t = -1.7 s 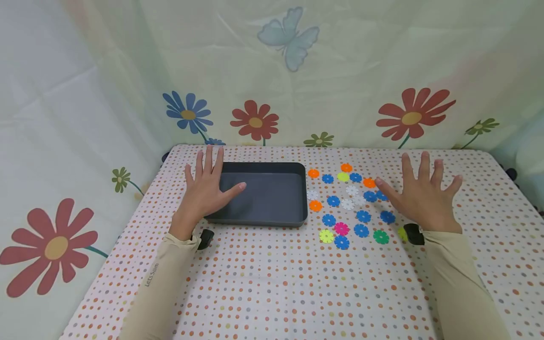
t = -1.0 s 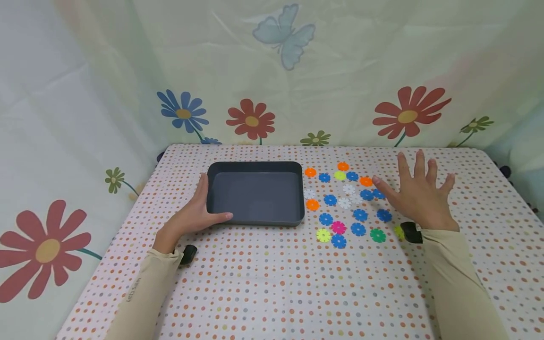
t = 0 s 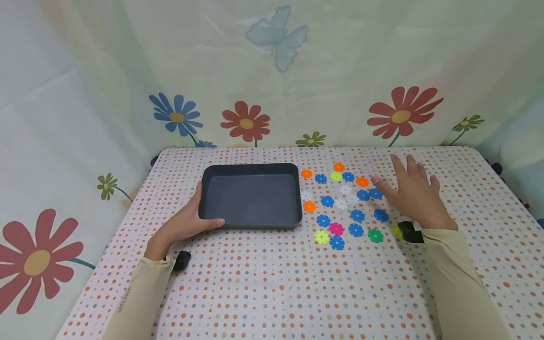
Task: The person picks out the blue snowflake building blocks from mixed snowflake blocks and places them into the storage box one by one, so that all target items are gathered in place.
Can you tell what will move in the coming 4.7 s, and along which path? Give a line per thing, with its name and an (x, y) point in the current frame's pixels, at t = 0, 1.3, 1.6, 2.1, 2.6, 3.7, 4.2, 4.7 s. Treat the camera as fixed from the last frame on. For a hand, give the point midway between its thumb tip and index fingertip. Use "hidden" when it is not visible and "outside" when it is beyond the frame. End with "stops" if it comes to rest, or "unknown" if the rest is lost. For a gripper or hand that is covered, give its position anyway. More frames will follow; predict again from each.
right hand: (397, 169) (401, 157) (413, 165) (394, 169) (377, 169) (387, 194) (392, 190) (391, 185)

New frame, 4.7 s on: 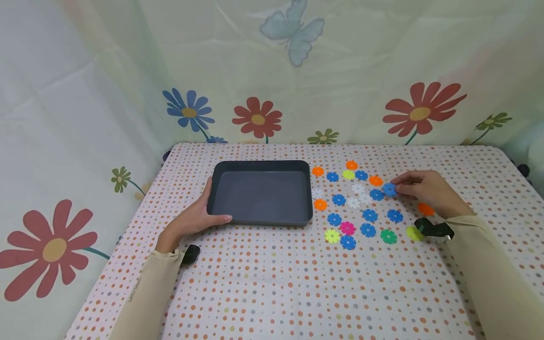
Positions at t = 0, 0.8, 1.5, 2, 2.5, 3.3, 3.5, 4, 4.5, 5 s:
blue snowflake block: (389, 190) (367, 178) (331, 171) (305, 168) (287, 167) (259, 171) (252, 172) (243, 174) (235, 176) (231, 176)
right hand: (407, 185) (381, 171) (345, 164) (321, 162) (301, 162) (273, 166) (266, 168) (258, 169) (252, 173) (247, 172)

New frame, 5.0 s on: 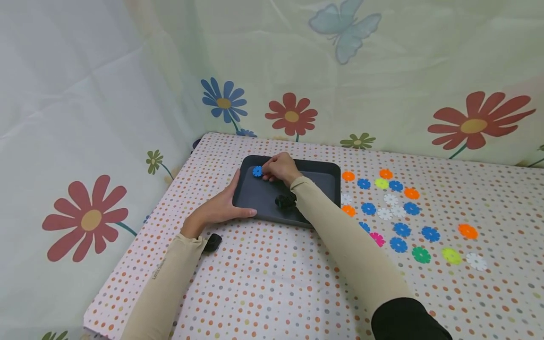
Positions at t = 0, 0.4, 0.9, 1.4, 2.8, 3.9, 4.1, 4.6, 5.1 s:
right hand: (274, 169) (272, 170) (272, 172) (272, 170) (307, 159) (374, 166) (386, 169) (405, 176) (423, 189)

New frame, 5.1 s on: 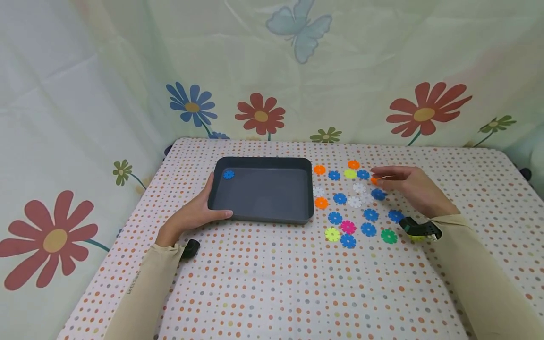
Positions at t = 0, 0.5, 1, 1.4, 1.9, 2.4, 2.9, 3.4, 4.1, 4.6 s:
blue snowflake block: (395, 216) (395, 216) (395, 216) (395, 216) (395, 215) (397, 214) (389, 205) (372, 198) (346, 188) (327, 184)
right hand: (386, 177) (398, 190) (406, 206) (405, 213) (407, 214) (408, 214) (404, 202) (386, 194) (359, 185) (340, 181)

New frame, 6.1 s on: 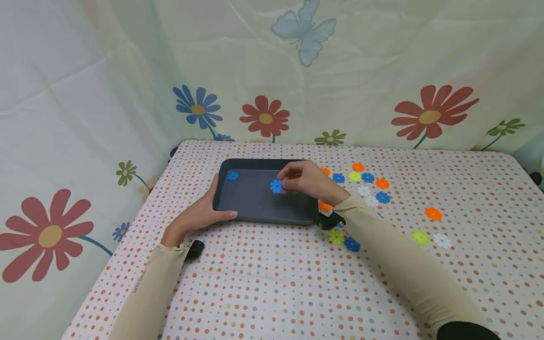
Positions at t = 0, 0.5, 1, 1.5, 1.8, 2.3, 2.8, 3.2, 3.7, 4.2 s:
blue snowflake block: (276, 186) (259, 184) (254, 183) (246, 185) (242, 188) (234, 188) stops
right hand: (291, 183) (273, 181) (268, 180) (260, 182) (255, 184) (249, 185) (247, 183) (245, 184) (245, 185) (256, 178)

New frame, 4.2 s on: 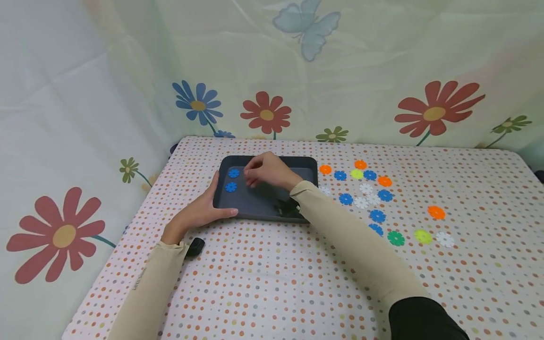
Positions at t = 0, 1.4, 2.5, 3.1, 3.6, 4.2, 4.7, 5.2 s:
right hand: (256, 175) (336, 158) (374, 153) (386, 162) (385, 171) (383, 175) (382, 174) (385, 171)

